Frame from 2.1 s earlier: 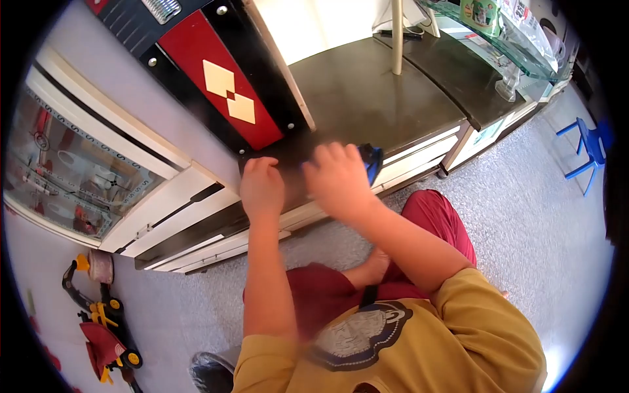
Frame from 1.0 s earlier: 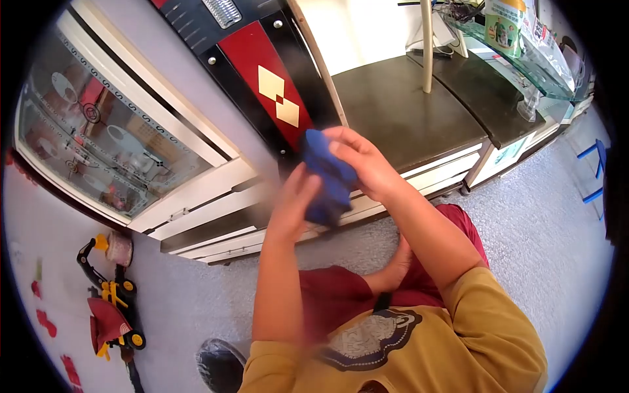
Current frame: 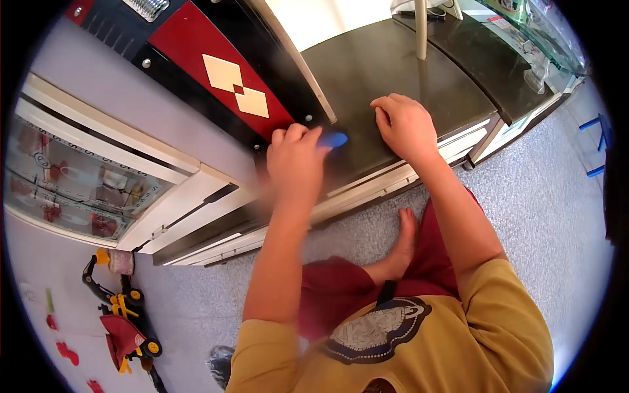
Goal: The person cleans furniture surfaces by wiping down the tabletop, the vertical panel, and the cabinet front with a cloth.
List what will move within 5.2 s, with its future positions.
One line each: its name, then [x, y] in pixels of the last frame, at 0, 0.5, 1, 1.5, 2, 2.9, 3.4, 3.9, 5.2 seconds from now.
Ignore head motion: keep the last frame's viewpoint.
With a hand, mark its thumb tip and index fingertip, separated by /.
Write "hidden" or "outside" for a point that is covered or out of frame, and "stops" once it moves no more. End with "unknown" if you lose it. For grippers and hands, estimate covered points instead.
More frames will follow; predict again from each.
blue cleaning cloth: [331, 140] [336, 161] [339, 147] [324, 133] [322, 163] [310, 126] [310, 129] [313, 135] [324, 125]
left hand: [325, 150]/[318, 131] [331, 169]/[325, 150] [331, 156]/[330, 140] [318, 143]/[314, 129] [316, 173]/[311, 159] [308, 134]/[306, 117] [311, 134]/[305, 123] [313, 138]/[308, 127] [318, 130]/[317, 118]

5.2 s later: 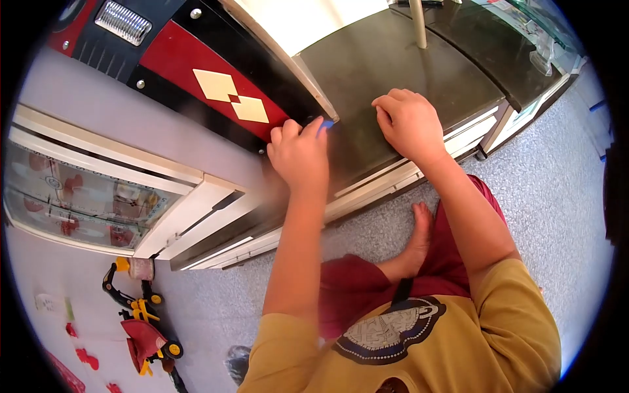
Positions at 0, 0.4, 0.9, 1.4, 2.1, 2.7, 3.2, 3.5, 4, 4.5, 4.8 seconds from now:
blue cleaning cloth: [325, 125] [300, 142] [305, 125] [312, 128] [316, 121] [325, 131] [323, 125] [325, 136] [287, 90] [309, 132] [287, 89]
left hand: [320, 131]/[318, 118] [301, 145]/[295, 134] [304, 131]/[299, 117] [311, 137]/[307, 126] [314, 131]/[311, 116] [320, 140]/[320, 126] [319, 134]/[317, 120] [320, 140]/[319, 127] [290, 100]/[283, 84] [308, 139]/[305, 124] [288, 103]/[281, 83]

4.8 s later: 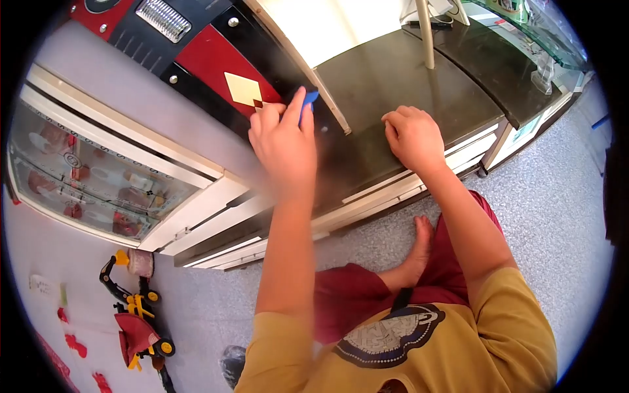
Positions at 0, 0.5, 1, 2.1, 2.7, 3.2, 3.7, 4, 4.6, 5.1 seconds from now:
blue cleaning cloth: [308, 99] [337, 136] [286, 90] [321, 146] [340, 150] [323, 130] [328, 141] [334, 144] [329, 142] [302, 145]
left hand: [308, 112]/[303, 94] [334, 143]/[334, 130] [284, 99]/[282, 81] [320, 152]/[317, 139] [332, 152]/[332, 135] [303, 177]/[310, 173] [301, 177]/[307, 176] [301, 177]/[307, 175] [301, 178]/[305, 179] [302, 187]/[302, 193]
right hand: [390, 122]/[389, 124] [392, 123]/[390, 121] [390, 123]/[390, 124] [391, 121]/[391, 122] [338, 159]/[329, 128] [330, 132]/[319, 121] [333, 142]/[332, 137] [333, 143]/[332, 136] [332, 143]/[325, 138] [289, 155]/[276, 152]

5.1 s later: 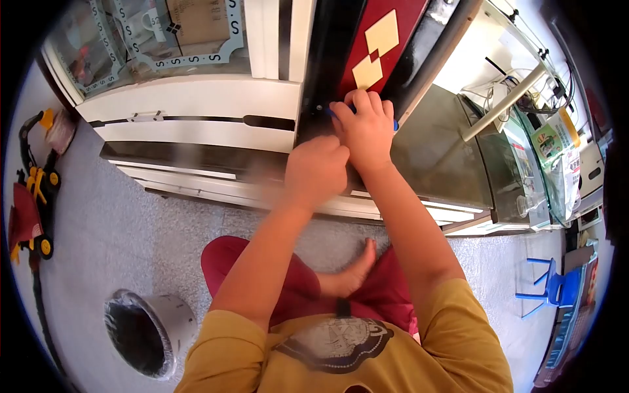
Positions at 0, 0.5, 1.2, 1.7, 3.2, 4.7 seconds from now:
blue cleaning cloth: [362, 119] [374, 132] [372, 114] [364, 133] [389, 137] [437, 168]
left hand: [336, 156]/[334, 161] [334, 158]/[333, 162] [336, 161]/[332, 168] [338, 160]/[335, 165] [345, 121]/[363, 103] [332, 144]/[337, 144]
right hand: [338, 117]/[333, 106] [340, 130]/[336, 122] [319, 127]/[321, 121] [359, 132]/[361, 126] [413, 151]/[393, 125] [435, 179]/[442, 173]

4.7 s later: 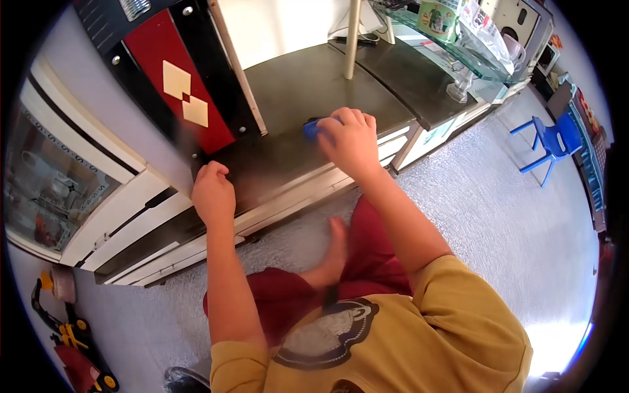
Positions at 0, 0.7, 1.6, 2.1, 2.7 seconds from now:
blue cleaning cloth: [314, 129] [296, 144] [257, 160] [230, 199] [177, 225]
left hand: [219, 175]/[222, 173] [219, 176]/[223, 174] [215, 198]/[220, 192] [224, 227]/[230, 215] [165, 223]/[143, 211]
right hand: [321, 140]/[322, 130] [308, 155]/[303, 143] [258, 169]/[258, 152] [233, 200]/[226, 194] [199, 197]/[183, 180]

